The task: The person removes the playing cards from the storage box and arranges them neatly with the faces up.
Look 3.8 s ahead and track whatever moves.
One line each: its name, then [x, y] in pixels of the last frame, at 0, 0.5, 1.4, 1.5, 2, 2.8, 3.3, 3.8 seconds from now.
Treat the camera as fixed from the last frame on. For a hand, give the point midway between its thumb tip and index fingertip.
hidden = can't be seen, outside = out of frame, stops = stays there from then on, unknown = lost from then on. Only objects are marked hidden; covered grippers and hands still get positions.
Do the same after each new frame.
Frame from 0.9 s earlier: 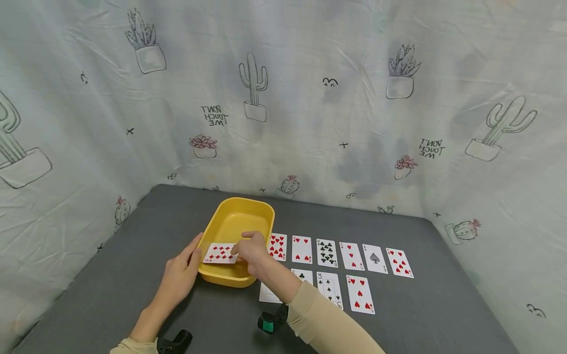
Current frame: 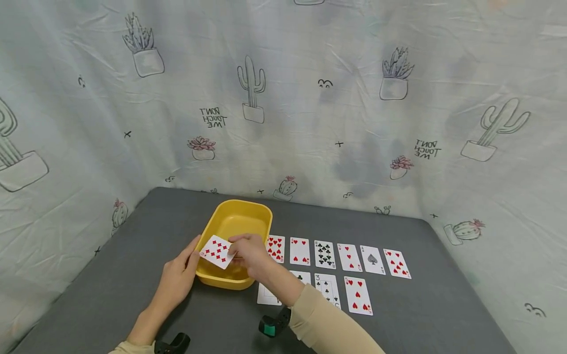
nine of diamonds playing card: [218, 252] [245, 236] [335, 252] [344, 257] [394, 273] [388, 292] stops
right hand: [224, 248] [247, 240] [342, 262] [351, 267] [401, 283] [396, 300] [394, 304] [393, 305]

